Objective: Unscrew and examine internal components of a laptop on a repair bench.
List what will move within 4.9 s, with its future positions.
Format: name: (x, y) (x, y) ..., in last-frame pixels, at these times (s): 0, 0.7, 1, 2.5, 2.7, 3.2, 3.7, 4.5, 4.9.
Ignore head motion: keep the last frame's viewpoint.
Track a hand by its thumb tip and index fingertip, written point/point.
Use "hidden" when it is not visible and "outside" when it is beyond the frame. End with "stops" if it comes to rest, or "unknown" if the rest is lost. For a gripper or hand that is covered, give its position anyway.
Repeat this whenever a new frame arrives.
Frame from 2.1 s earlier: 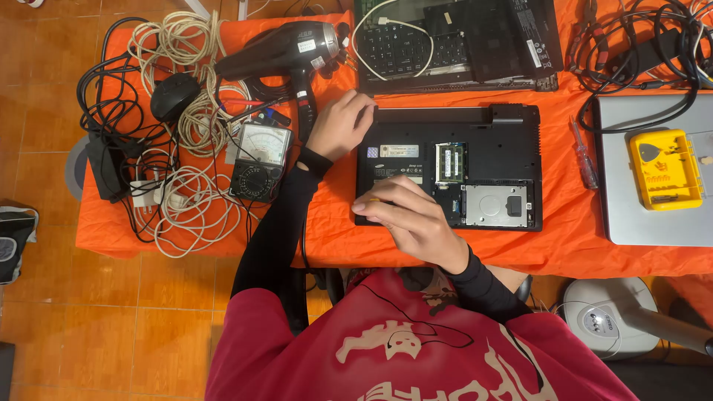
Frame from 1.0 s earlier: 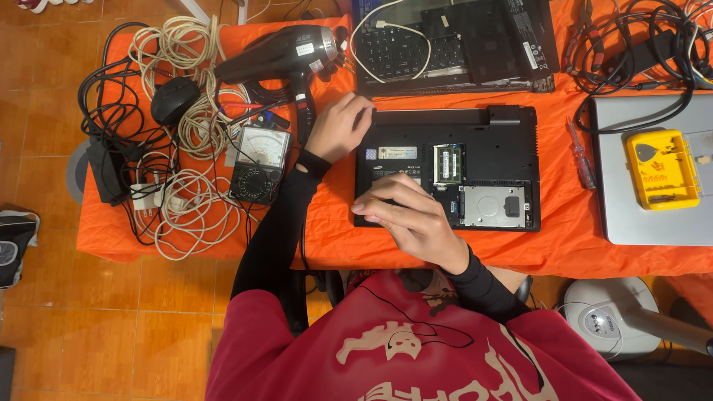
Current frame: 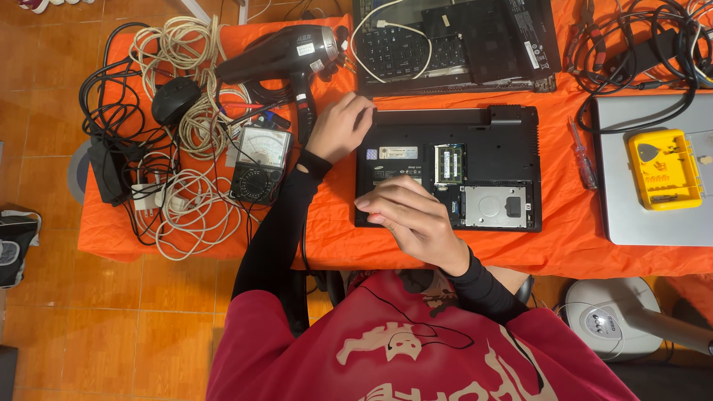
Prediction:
small yellow and red screwdriver: (372, 214) (376, 215) (376, 214) hidden hidden (370, 222) (366, 228) (374, 217) (383, 208)
right hand: (366, 219)/(363, 206) (372, 215)/(364, 202) (369, 216)/(365, 203) (382, 226)/(361, 220) (375, 238)/(347, 235) (359, 236)/(345, 221) (363, 240)/(351, 233) (370, 221)/(365, 204) (380, 215)/(379, 198)

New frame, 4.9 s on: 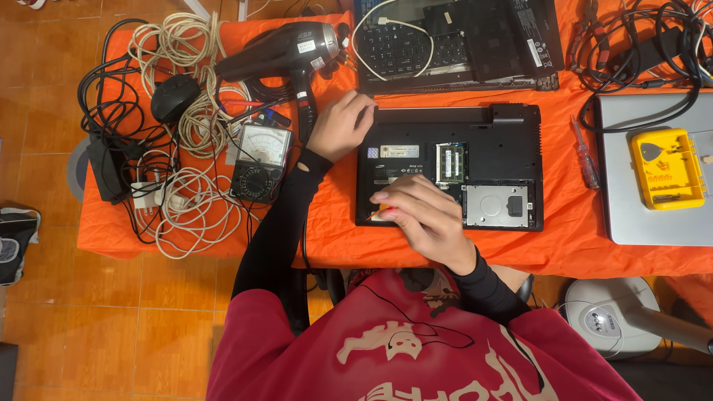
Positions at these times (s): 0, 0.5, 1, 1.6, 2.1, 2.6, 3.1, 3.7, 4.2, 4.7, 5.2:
right hand: (382, 214)/(381, 197) (381, 211)/(380, 194) (381, 205)/(384, 179) (384, 201)/(384, 174) (382, 204)/(384, 179) (387, 204)/(384, 184) (387, 206)/(384, 188) (383, 207)/(384, 185) (382, 206)/(383, 180) (389, 201)/(382, 179) (383, 208)/(379, 187)

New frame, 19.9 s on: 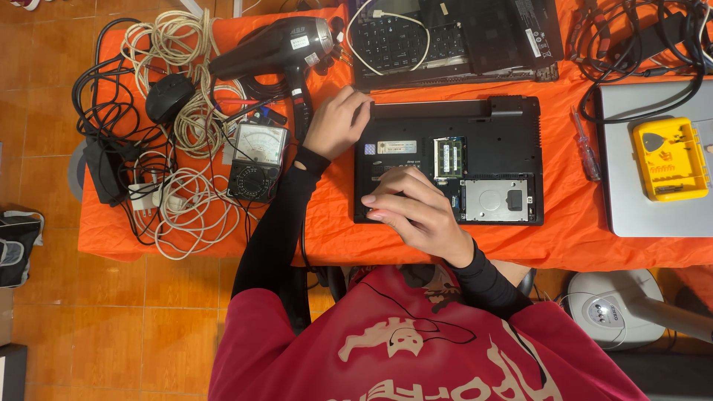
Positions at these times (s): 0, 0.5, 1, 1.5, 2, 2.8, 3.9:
small yellow and red screwdriver: (375, 211) (374, 217) (373, 216) (361, 228) stops
right hand: (371, 218)/(367, 201) (367, 225)/(362, 208) (364, 234)/(358, 221) (363, 241)/(345, 238) (368, 238)/(347, 236) (363, 237)/(348, 233) (367, 241)/(348, 242)

